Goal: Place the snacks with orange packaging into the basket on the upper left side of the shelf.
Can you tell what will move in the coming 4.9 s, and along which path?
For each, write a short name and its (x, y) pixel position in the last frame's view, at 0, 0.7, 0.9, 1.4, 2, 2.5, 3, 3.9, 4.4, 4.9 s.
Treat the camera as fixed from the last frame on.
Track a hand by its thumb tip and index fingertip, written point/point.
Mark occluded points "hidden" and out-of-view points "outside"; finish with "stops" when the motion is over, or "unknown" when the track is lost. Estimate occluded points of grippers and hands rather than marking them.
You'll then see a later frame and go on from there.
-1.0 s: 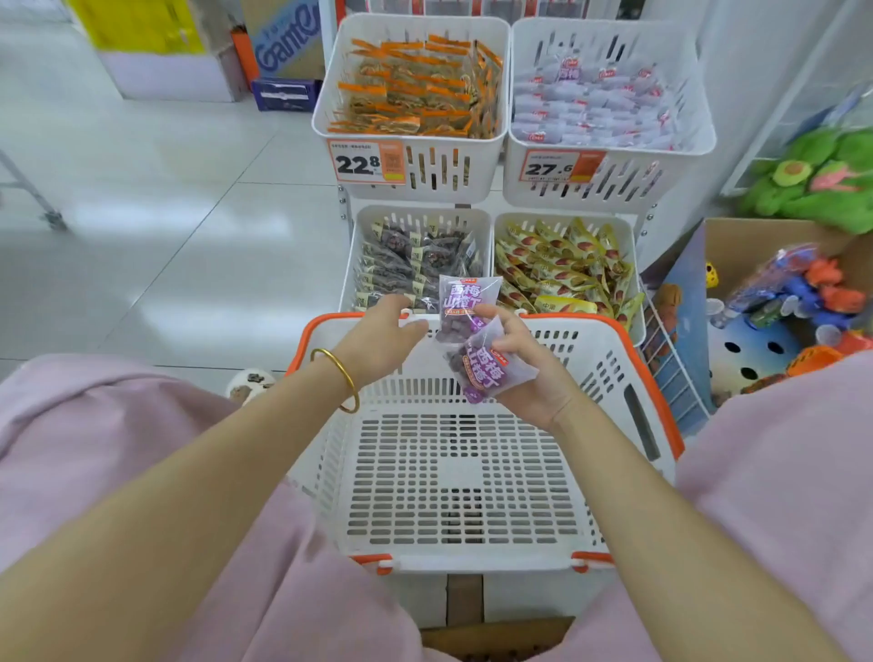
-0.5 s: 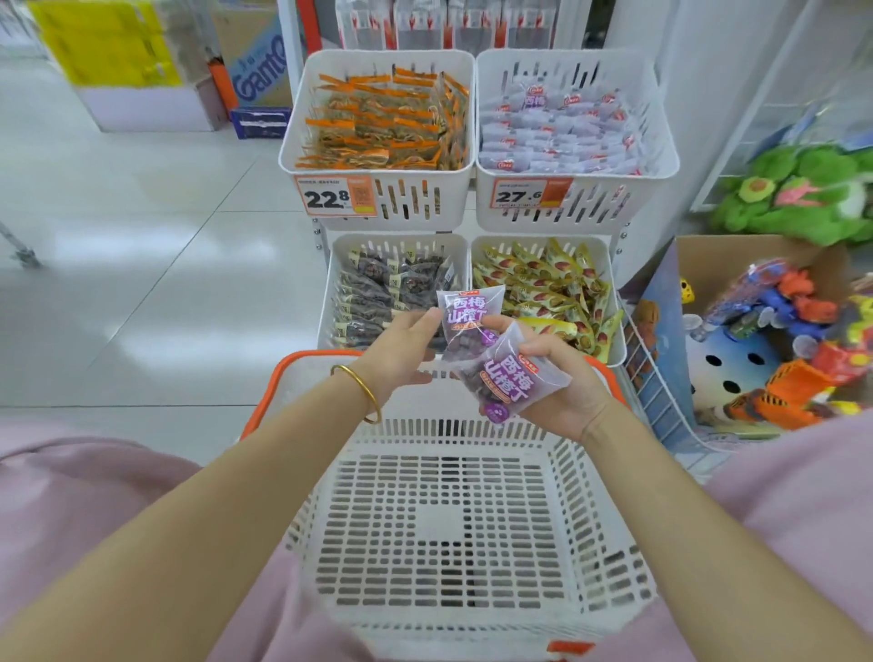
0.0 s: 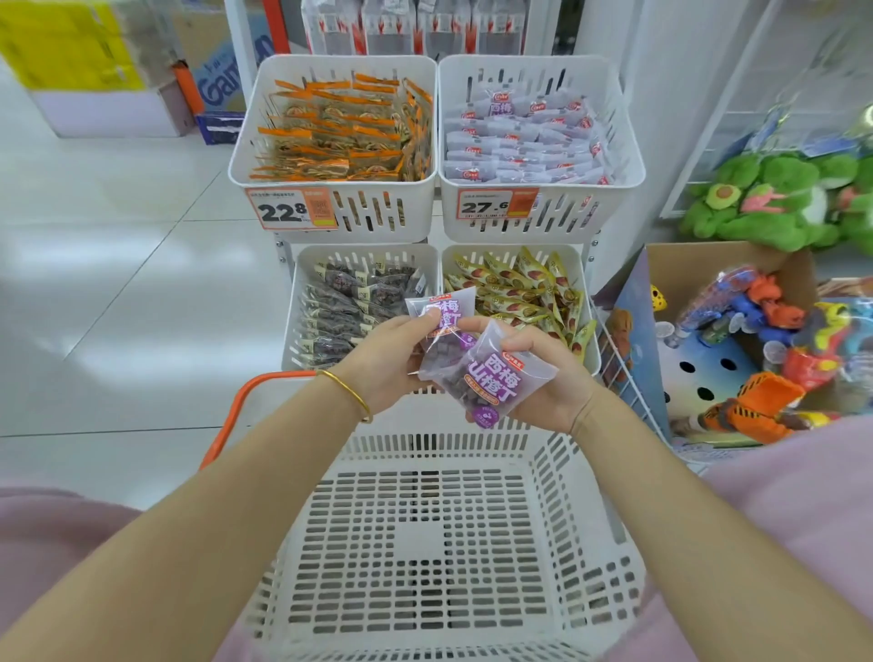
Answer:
purple snack packet: (445, 319) (410, 309) (419, 286) (493, 133) (453, 72) (471, 77) hidden hidden hidden (499, 106)
purple snack packet: (491, 375) (492, 355) (496, 322) (523, 147) (480, 81) (531, 72) (541, 72) (552, 86) (555, 91) (571, 93)
left hand: (439, 314)/(458, 325) (428, 312)/(420, 303) (435, 296)/(433, 292) (494, 135)/(505, 134) (443, 110)/(442, 81) (467, 95)/(470, 90) (464, 93)/(476, 79) (487, 90)/(495, 85) (470, 93)/(485, 96) (507, 113)/(477, 98)
right hand: (493, 355)/(450, 330) (485, 341)/(463, 341) (495, 319)/(477, 306) (516, 138)/(502, 140) (463, 76)/(475, 72) (528, 47)/(528, 53) (545, 48)/(544, 47) (559, 65)/(557, 64) (564, 67)/(564, 65) (581, 70)/(582, 70)

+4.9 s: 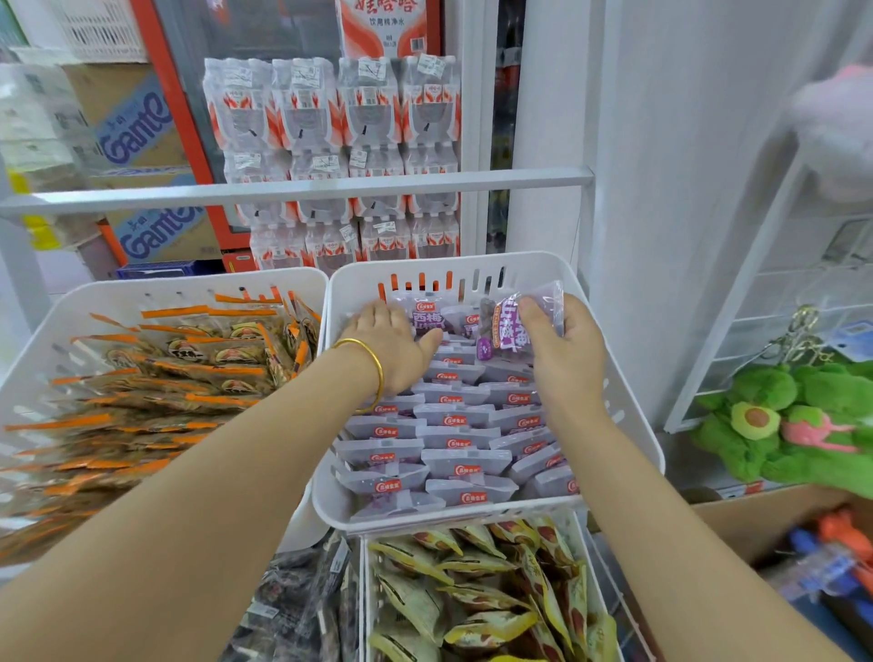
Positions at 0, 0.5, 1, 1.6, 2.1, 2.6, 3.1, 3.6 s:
purple snack packet: (520, 322) (513, 285) (454, 299) (445, 320) (446, 316) (440, 324) (459, 318) (459, 318)
left hand: (433, 331)/(394, 303) (431, 336)/(427, 331) (428, 339)/(427, 341) (419, 334)/(427, 329) (411, 328)/(418, 332) (408, 316)/(419, 320) (442, 321)/(443, 283) (443, 339)/(432, 299)
right hand: (529, 293)/(530, 285) (505, 285)/(515, 256) (463, 297)/(456, 264) (460, 305)/(451, 288) (473, 310)/(443, 297) (462, 311)/(425, 310) (501, 309)/(481, 280) (471, 346)/(482, 300)

